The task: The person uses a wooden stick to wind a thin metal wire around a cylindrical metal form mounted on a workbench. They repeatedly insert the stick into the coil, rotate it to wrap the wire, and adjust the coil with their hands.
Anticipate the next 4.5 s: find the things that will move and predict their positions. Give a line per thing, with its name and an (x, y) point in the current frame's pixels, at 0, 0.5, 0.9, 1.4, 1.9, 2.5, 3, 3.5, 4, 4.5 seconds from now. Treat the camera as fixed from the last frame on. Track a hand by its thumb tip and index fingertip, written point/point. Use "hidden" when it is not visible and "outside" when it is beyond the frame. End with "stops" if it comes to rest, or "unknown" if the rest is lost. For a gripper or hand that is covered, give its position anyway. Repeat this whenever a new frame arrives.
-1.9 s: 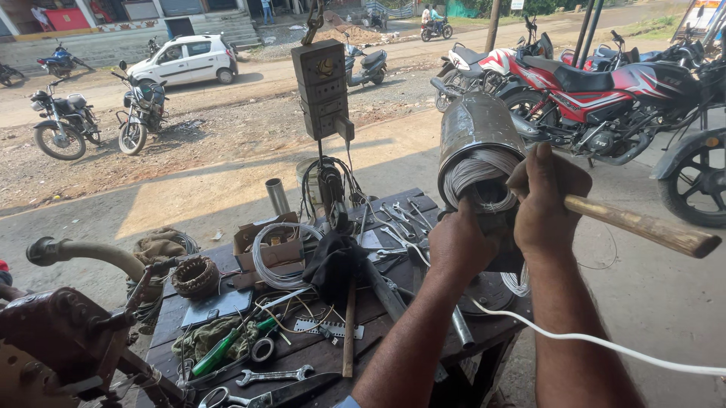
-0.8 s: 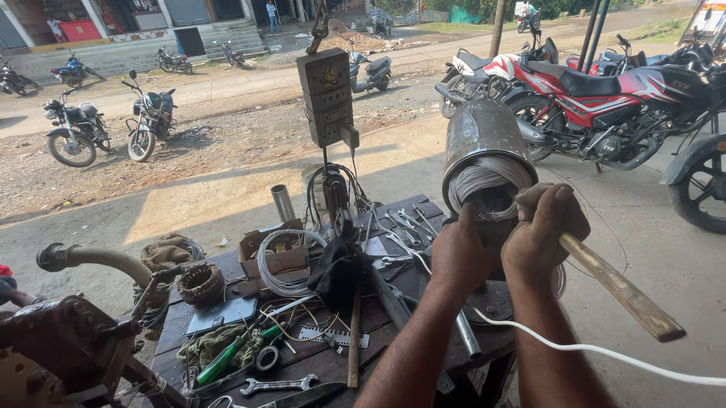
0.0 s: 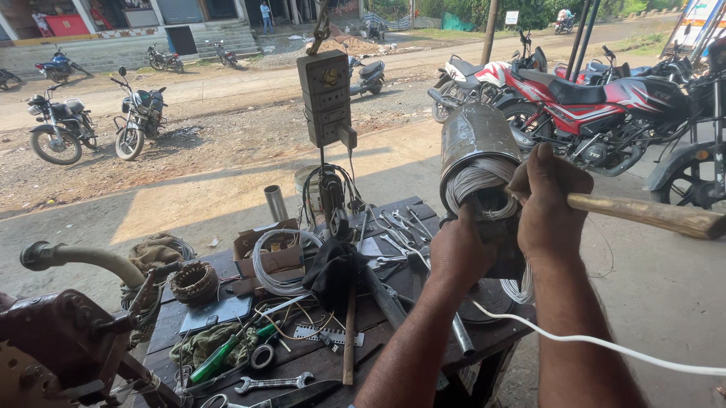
flat wooden stick: (607, 207) (615, 272) (579, 263) (581, 255) (590, 228) (607, 280) (601, 247) (636, 293) (556, 235) (579, 261)
right hand: (544, 146)/(520, 184) (573, 210)/(544, 242) (539, 201)/(530, 207) (562, 195)/(530, 217) (555, 161)/(525, 199) (584, 216)/(548, 235) (560, 182)/(527, 215) (618, 238)/(569, 258) (523, 180)/(506, 202) (636, 260)/(574, 268)

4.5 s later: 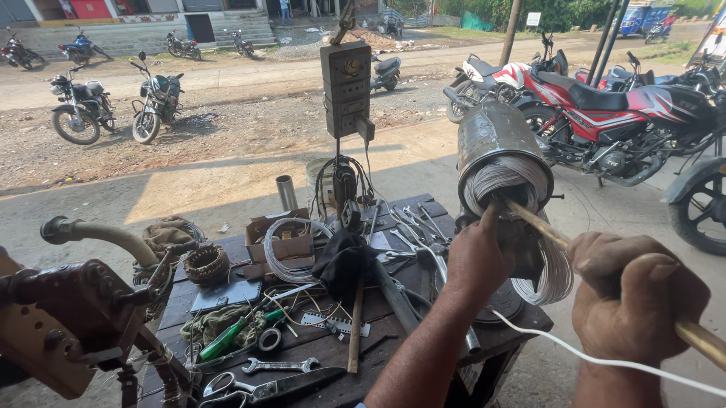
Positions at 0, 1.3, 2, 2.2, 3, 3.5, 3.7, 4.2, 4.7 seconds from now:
flat wooden stick: (596, 263) (587, 243) (618, 241) (633, 238) (616, 202) (650, 160) (642, 162) (606, 182) (604, 183)
left hand: (509, 248)/(495, 202) (504, 235)/(492, 206) (496, 241)/(486, 217) (502, 240)/(494, 201) (517, 232)/(500, 224) (485, 240)/(482, 217) (497, 240)/(493, 216) (503, 239)/(497, 222) (516, 236)/(507, 229)
right hand: (656, 264)/(590, 270) (561, 180)/(532, 206) (634, 205)/(601, 217) (609, 185)/(589, 203) (652, 173)/(601, 179) (647, 131)/(577, 157) (720, 173)/(609, 144) (676, 198)/(606, 187) (688, 174)/(623, 192)

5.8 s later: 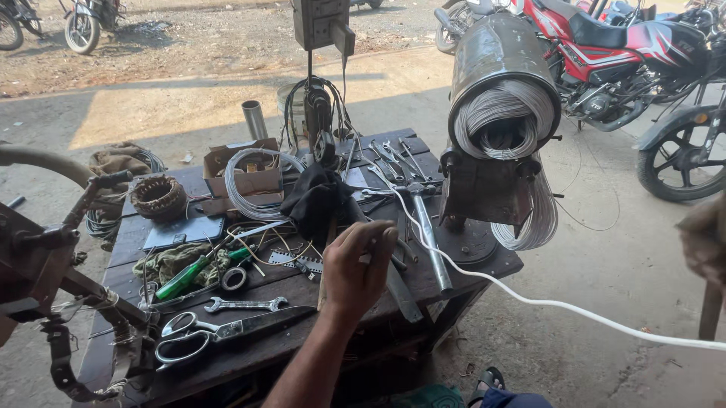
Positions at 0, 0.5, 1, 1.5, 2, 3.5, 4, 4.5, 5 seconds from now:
flat wooden stick: (714, 295) (450, 314) (413, 289) (593, 296) (653, 271) (607, 247) (642, 223) (633, 228) (632, 219)
metal cylinder with white wire windings: (503, 82) (503, 82) (510, 99) (514, 82) (518, 86) (508, 81) stops
left hand: (394, 231)/(392, 225) (378, 282)/(374, 275) (507, 149)/(467, 74) (492, 88)/(527, 48) (519, 109)/(566, 46) (520, 174)/(507, 87) (509, 169)/(483, 101) stops
right hand: (715, 231)/(681, 243) (435, 320)/(436, 314) (387, 290)/(390, 279) (626, 325)/(629, 327) (611, 251)/(601, 251) (584, 183)/(548, 193) (650, 228)/(636, 190) (652, 228)/(608, 195) (667, 217)/(594, 194)

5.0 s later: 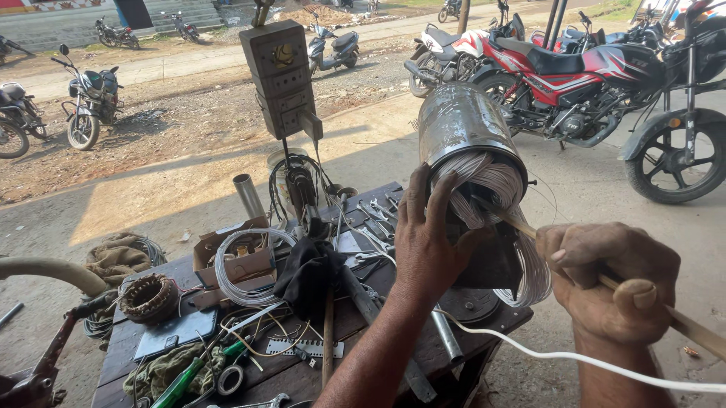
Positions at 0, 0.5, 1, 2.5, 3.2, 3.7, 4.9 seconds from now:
flat wooden stick: (610, 283) (619, 230) (634, 249) (393, 293) stops
left hand: (488, 232)/(448, 173) (484, 229)/(478, 185) (460, 227)/(465, 202) (459, 210)/(413, 150) (450, 183)/(451, 122) (447, 184)/(409, 151) (420, 165)/(398, 155)
right hand: (643, 280)/(569, 257) (554, 202)/(518, 207) (568, 215)/(530, 213) (521, 247)/(531, 236) (462, 234)/(463, 199) (462, 215)/(466, 222) (434, 218)/(458, 226)

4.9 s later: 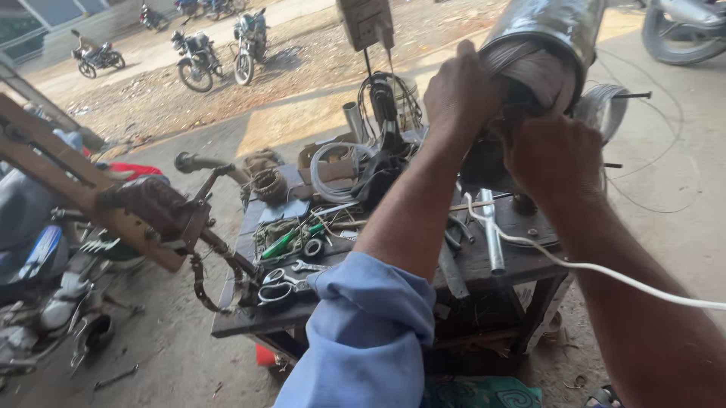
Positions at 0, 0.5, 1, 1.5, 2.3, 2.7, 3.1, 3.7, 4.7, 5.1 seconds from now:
metal cylinder with white wire windings: (542, 45) (534, 76) (537, 98) (547, 78) (540, 41) stops
right hand: (491, 126)/(522, 139) (527, 122)/(541, 155) (519, 126)/(523, 119) (510, 127)/(519, 114) (509, 154)/(535, 112) (516, 144)/(544, 124) (522, 148)/(548, 104) (525, 134)/(549, 115) (522, 158)/(541, 140) (506, 134)/(578, 63)

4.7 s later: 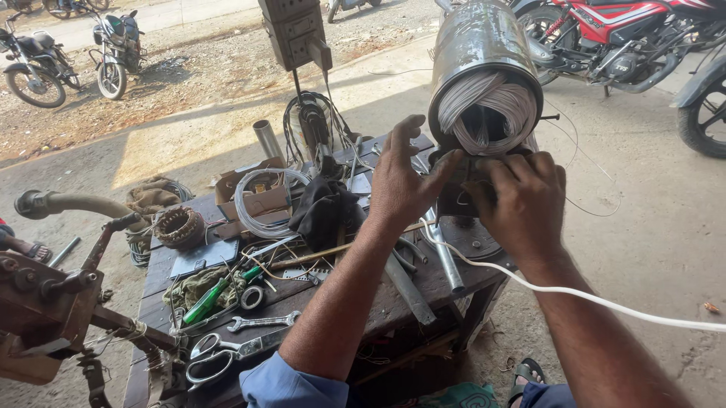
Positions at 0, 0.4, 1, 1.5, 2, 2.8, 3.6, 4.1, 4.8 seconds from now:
left hand: (458, 158)/(417, 118) (481, 149)/(436, 74) (467, 150)/(464, 56) (483, 113)/(440, 53) (470, 113)/(432, 59) (446, 139)/(424, 97) (461, 134)/(463, 128) (474, 146)/(471, 144) (461, 140)/(434, 67)
right hand: (471, 184)/(486, 167) (461, 163)/(528, 100) (463, 164)/(524, 61) (476, 161)/(515, 125) (478, 152)/(483, 156) (473, 176)/(485, 157) (494, 167)/(484, 127) (490, 177)/(494, 147) (461, 159)/(536, 104)

